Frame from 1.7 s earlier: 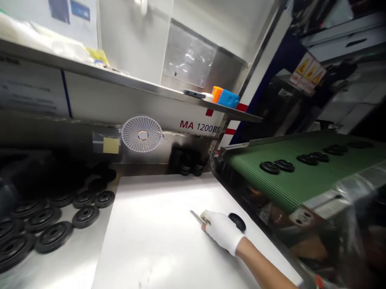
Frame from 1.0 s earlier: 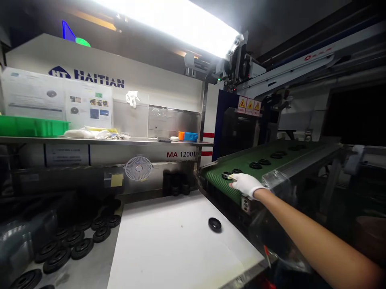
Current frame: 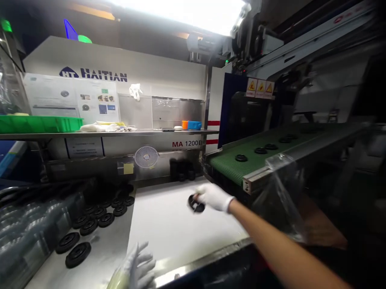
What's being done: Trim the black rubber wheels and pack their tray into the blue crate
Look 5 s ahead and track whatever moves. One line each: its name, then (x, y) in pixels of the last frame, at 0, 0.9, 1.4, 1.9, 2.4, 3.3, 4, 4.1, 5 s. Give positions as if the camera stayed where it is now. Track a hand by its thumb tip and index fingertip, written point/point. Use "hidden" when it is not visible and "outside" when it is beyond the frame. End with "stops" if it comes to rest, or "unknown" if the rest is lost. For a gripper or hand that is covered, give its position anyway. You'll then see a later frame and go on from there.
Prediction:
utility knife: (198, 193) (161, 239) (158, 232) (152, 248) (151, 248) (154, 250) (154, 256) (150, 260) (153, 256)
black rubber wheel: (196, 203) (139, 246) (147, 236) (143, 241) (142, 243) (143, 250) (144, 249) (143, 248) (143, 252)
left hand: (144, 244)/(151, 244) (139, 227)/(141, 221) (148, 218)/(148, 216) (141, 227)/(143, 219) (140, 224)/(138, 222) (141, 234)/(143, 227) (144, 230)/(143, 226) (142, 230)/(140, 226) (141, 236)/(144, 230)
right hand: (198, 196)/(197, 198) (162, 238)/(163, 251) (160, 233)/(162, 243) (154, 245)/(152, 253) (152, 250)/(152, 258) (156, 251)/(156, 257) (155, 256)/(155, 263) (153, 260)/(152, 268) (155, 257)/(155, 265)

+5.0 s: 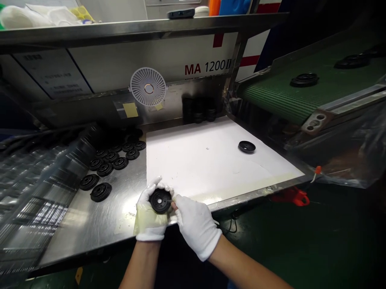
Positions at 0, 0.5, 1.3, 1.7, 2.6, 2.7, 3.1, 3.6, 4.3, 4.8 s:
utility knife: (173, 201) (173, 199) (165, 216) (199, 195) (245, 140) (244, 144) (178, 193) (181, 193) (171, 196) (171, 199)
black rubber wheel: (160, 201) (157, 203) (148, 202) (142, 204) (114, 189) (111, 188) (102, 183) stops
black rubber wheel: (247, 147) (247, 147) (247, 147) (247, 147) (244, 146) (243, 146) (169, 187) (147, 200) (153, 202) (157, 201)
left hand: (155, 186)/(158, 179) (151, 185)/(154, 182) (132, 189)/(140, 181) (128, 190)/(135, 183) (128, 189)/(131, 176) (124, 183)/(128, 170) (162, 173)/(166, 170) (143, 185)/(145, 181) (150, 184)/(152, 180) (152, 188)/(156, 174)
right hand: (176, 203)/(176, 208) (175, 201)/(178, 209) (157, 217)/(160, 219) (197, 201)/(191, 192) (243, 148)/(246, 144) (244, 148)/(246, 147) (178, 193)/(172, 191) (174, 195)/(182, 199) (172, 197)/(176, 204) (173, 200)/(174, 202)

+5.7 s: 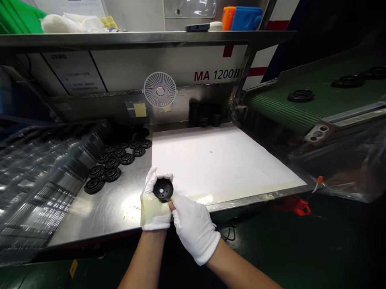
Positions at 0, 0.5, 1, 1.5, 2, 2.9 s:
utility knife: (170, 201) (172, 202) (174, 202) (174, 201) (178, 200) (193, 208)
right hand: (175, 203)/(175, 208) (177, 203)/(177, 209) (179, 204)/(178, 209) (180, 204)/(179, 210) (182, 204)/(181, 210) (191, 207)/(192, 222)

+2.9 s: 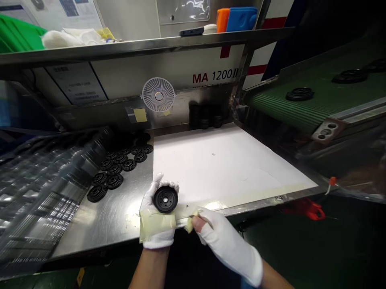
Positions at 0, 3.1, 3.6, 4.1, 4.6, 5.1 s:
utility knife: (194, 216) (262, 222) (232, 228) (226, 218) stops
black rubber wheel: (165, 199) (179, 213) (182, 230) (181, 240) (183, 243) (185, 245)
left hand: (156, 184)/(160, 177) (175, 196)/(186, 193) (174, 207)/(193, 212) (172, 210)/(198, 240) (173, 212)/(199, 255) (174, 213)/(202, 250)
right hand: (192, 215)/(194, 231) (267, 223)/(249, 203) (210, 220)/(201, 218) (193, 224)/(198, 238) (192, 229)/(199, 246) (192, 227)/(201, 250)

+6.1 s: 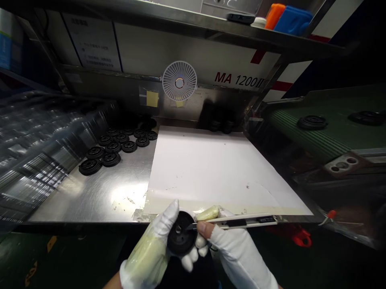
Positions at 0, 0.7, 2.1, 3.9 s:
utility knife: (234, 222) (237, 231) (360, 281) (241, 252)
black rubber wheel: (181, 234) (183, 230) hidden (118, 162)
black rubber wheel: (312, 123) (312, 123) (312, 123) outside
left hand: (176, 204)/(202, 237) (195, 232)/(200, 217) unknown
right hand: (202, 217)/(201, 239) (198, 223)/(198, 232) (381, 280)/(327, 224) (248, 288)/(239, 271)

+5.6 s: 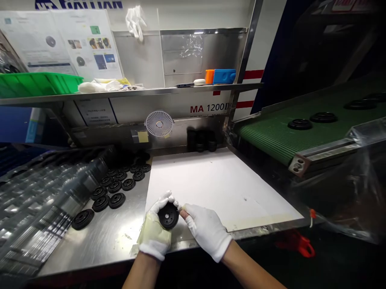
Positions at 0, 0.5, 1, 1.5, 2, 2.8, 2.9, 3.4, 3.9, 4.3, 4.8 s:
utility knife: (180, 210) (188, 197) (178, 199) (168, 210) (168, 209) (174, 210) (173, 212) (174, 209) (174, 209) (169, 214) (167, 219)
black rubber wheel: (168, 216) (184, 187) (166, 195) (156, 199) (157, 200) (160, 205) stops
left hand: (169, 200)/(168, 193) (181, 181)/(180, 177) (166, 183)/(167, 181) (157, 188)/(157, 183) (158, 186)/(156, 185) (160, 194)/(163, 188) (160, 191)/(161, 188) (159, 191)/(161, 187) (158, 195)/(161, 189) (158, 195)/(162, 187) (158, 191)/(159, 190)
right hand: (181, 211)/(186, 219) (194, 199)/(193, 207) (180, 200)/(181, 206) (170, 211)/(171, 217) (170, 211)/(172, 216) (176, 213)/(176, 218) (175, 214)/(175, 220) (175, 212)/(176, 218) (175, 213)/(176, 217) (170, 216)/(172, 222) (170, 221)/(169, 229)

